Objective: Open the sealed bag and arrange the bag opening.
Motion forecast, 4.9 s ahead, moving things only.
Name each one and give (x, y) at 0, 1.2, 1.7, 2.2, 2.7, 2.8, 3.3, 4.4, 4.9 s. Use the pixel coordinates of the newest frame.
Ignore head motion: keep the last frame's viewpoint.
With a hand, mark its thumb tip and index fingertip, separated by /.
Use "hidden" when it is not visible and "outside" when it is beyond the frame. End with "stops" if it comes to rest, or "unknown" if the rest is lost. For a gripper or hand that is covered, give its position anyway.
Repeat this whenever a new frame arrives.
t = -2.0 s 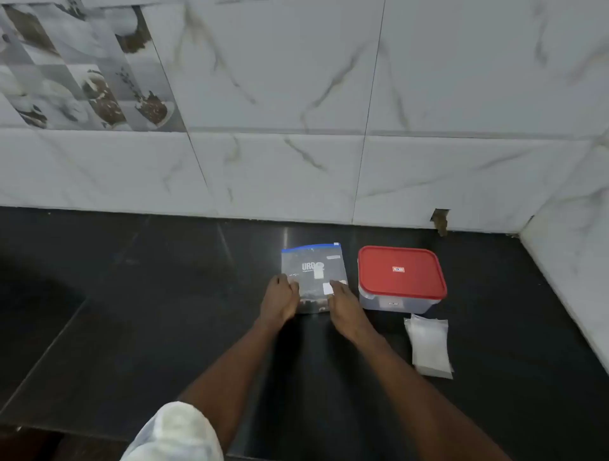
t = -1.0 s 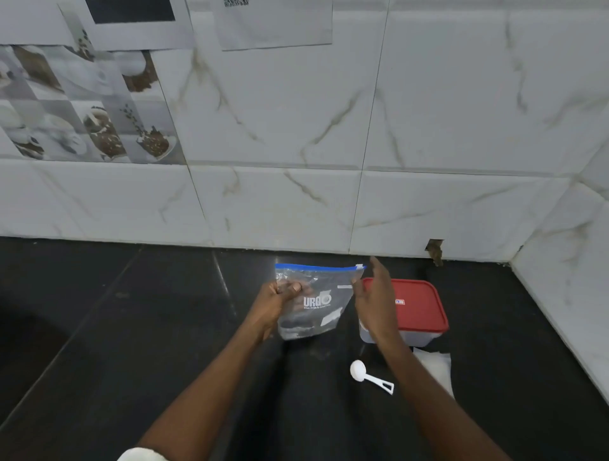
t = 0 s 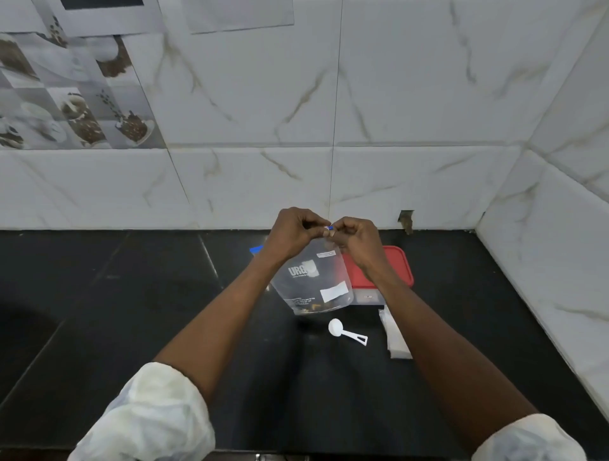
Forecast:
clear zip bag with blue seal: (310, 276) (321, 272) (296, 278) (292, 289) (296, 292) (295, 296) (294, 304) (296, 305) (297, 310)
left hand: (327, 233)/(326, 226) (296, 242)/(296, 248) (269, 256)/(263, 259) (284, 273)/(283, 279) (280, 286)/(286, 285) (279, 288)/(287, 289) (283, 297)/(294, 296) (287, 297)/(297, 297) (286, 299)/(292, 303)
right hand: (328, 234)/(328, 235) (329, 246)/(330, 245) (324, 256)/(320, 256) (303, 282)/(317, 270) (315, 289)/(311, 287) (310, 291)/(308, 285) (309, 293)/(303, 289) (312, 303)/(299, 297) (313, 304)/(300, 304)

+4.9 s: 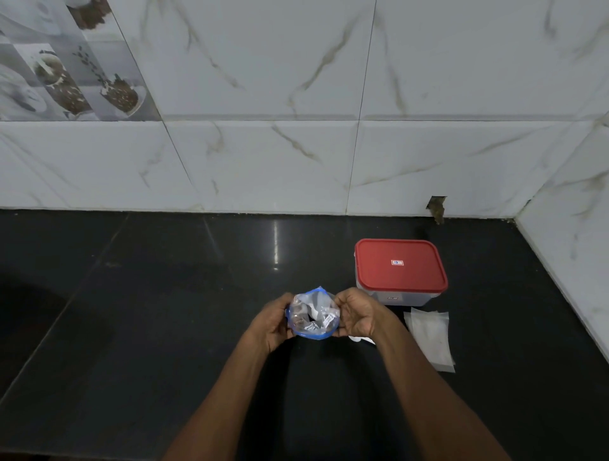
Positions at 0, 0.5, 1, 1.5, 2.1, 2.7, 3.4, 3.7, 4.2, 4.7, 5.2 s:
left hand: (301, 301)/(308, 306) (291, 284)/(304, 293) (292, 281)/(308, 294) (294, 301)/(297, 293) (284, 302)/(276, 301) (297, 304)/(296, 308) (295, 314)/(302, 302) (291, 310)/(303, 310) (295, 312)/(305, 313) (292, 320)/(305, 318) (293, 309)/(299, 307)
right hand: (331, 308)/(316, 307) (324, 282)/(315, 297) (333, 274)/(316, 294) (312, 306)/(319, 285) (328, 309)/(330, 292) (335, 303)/(330, 299) (330, 310)/(327, 302) (327, 312)/(320, 309) (330, 309)/(324, 299) (332, 309)/(320, 306) (320, 303)/(315, 305)

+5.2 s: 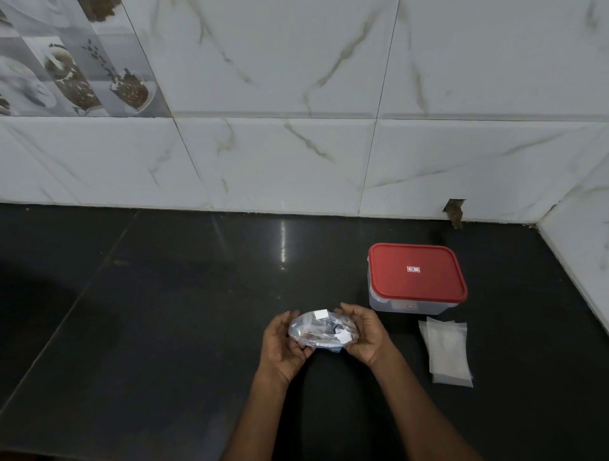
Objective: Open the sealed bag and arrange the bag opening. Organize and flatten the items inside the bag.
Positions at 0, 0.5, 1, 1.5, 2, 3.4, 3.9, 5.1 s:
clear zip bag with blue seal: (323, 331) (319, 330) (314, 327) (320, 330) (327, 333) (336, 331) (334, 327) (327, 335)
left hand: (303, 315)/(309, 313) (309, 317)/(304, 315) (298, 322)/(305, 318) (290, 313)/(301, 316) (306, 320)/(305, 318) (327, 334)/(329, 316) (314, 323)/(323, 313) (310, 329)/(308, 325)
right hand: (332, 310)/(327, 312) (326, 326)/(339, 311) (341, 321)/(331, 324) (344, 337)/(335, 326) (341, 328)/(336, 325) (348, 325)/(340, 316) (349, 330)/(348, 315) (341, 332)/(338, 330)

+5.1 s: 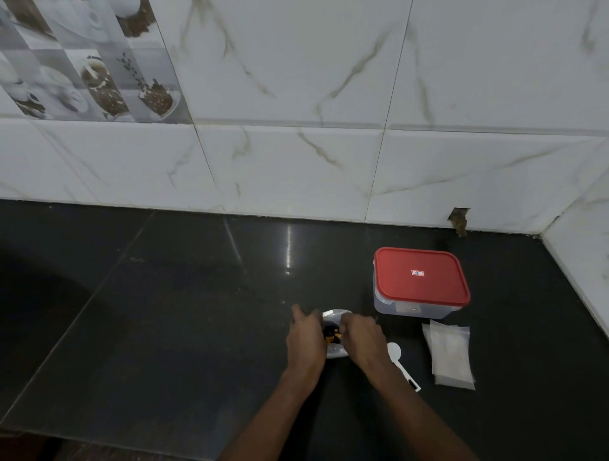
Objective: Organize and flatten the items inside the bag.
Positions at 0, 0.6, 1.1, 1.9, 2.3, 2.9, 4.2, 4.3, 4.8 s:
left hand: (316, 326)/(315, 323) (316, 324)/(310, 324) (303, 326)/(298, 328) (309, 327)/(308, 328) (304, 323)/(306, 323) (320, 324)/(321, 321) (322, 326)/(307, 314) (315, 327)/(306, 314) (308, 334)/(314, 329)
right hand: (347, 332)/(343, 329) (350, 333)/(352, 330) (341, 337)/(338, 327) (350, 328)/(345, 327) (347, 333)/(339, 326) (345, 330)/(337, 332) (339, 334)/(343, 310) (341, 332)/(338, 309) (337, 341)/(343, 319)

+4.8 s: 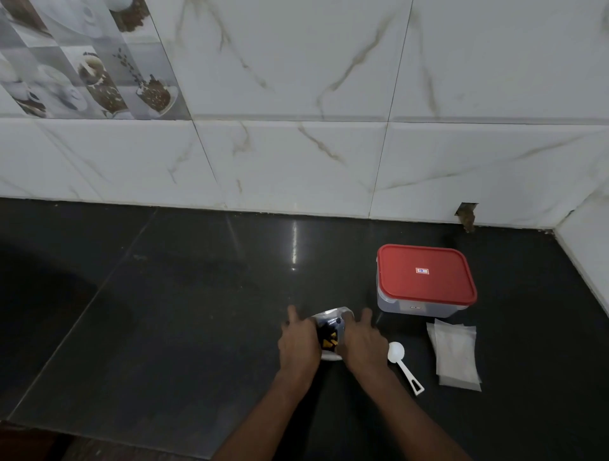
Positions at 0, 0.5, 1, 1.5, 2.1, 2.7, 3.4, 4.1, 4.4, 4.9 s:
left hand: (309, 333)/(315, 328) (303, 332)/(313, 325) (308, 331)/(318, 322) (320, 349)/(315, 317) (308, 329)/(319, 321) (309, 322)/(314, 315) (311, 311)/(312, 307) (318, 307)/(301, 297) (311, 308)/(302, 308) (319, 336)/(302, 300)
right hand: (339, 340)/(345, 318) (347, 328)/(349, 320) (345, 331)/(346, 325) (340, 338)/(346, 327) (342, 325)/(341, 324) (343, 329)/(344, 331) (344, 324)/(338, 321) (352, 324)/(346, 321) (355, 326)/(350, 322) (339, 324)/(338, 310)

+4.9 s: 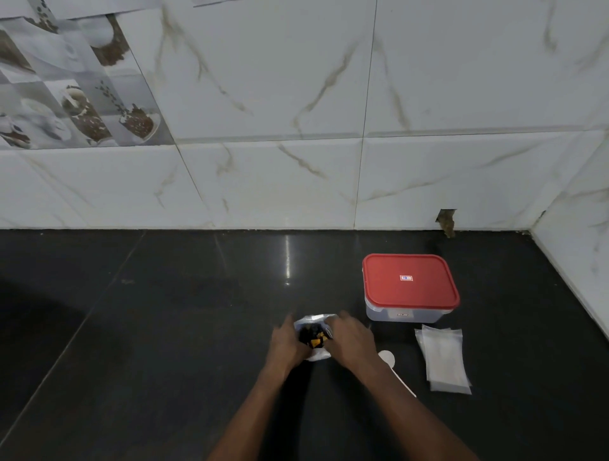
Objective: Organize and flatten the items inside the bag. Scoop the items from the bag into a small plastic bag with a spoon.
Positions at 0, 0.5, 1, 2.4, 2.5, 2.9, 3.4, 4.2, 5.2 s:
small clear plastic bag: (444, 359) (444, 359) (444, 359) (444, 359) (444, 359) (436, 356) (444, 356) (396, 367) (313, 375)
left hand: (309, 350)/(292, 315) (307, 312)/(303, 317) (301, 318)/(298, 319) (310, 314)/(298, 323) (311, 315)/(294, 322) (296, 327)/(292, 346) (324, 388)/(320, 377) (386, 372)/(384, 351) (328, 383)/(315, 357)
right hand: (329, 336)/(327, 322) (325, 350)/(323, 319) (323, 361)/(315, 354) (337, 346)/(330, 312) (345, 350)/(333, 321) (455, 355)/(458, 342) (462, 348)/(456, 338) (417, 364)/(413, 359) (394, 383)/(397, 383)

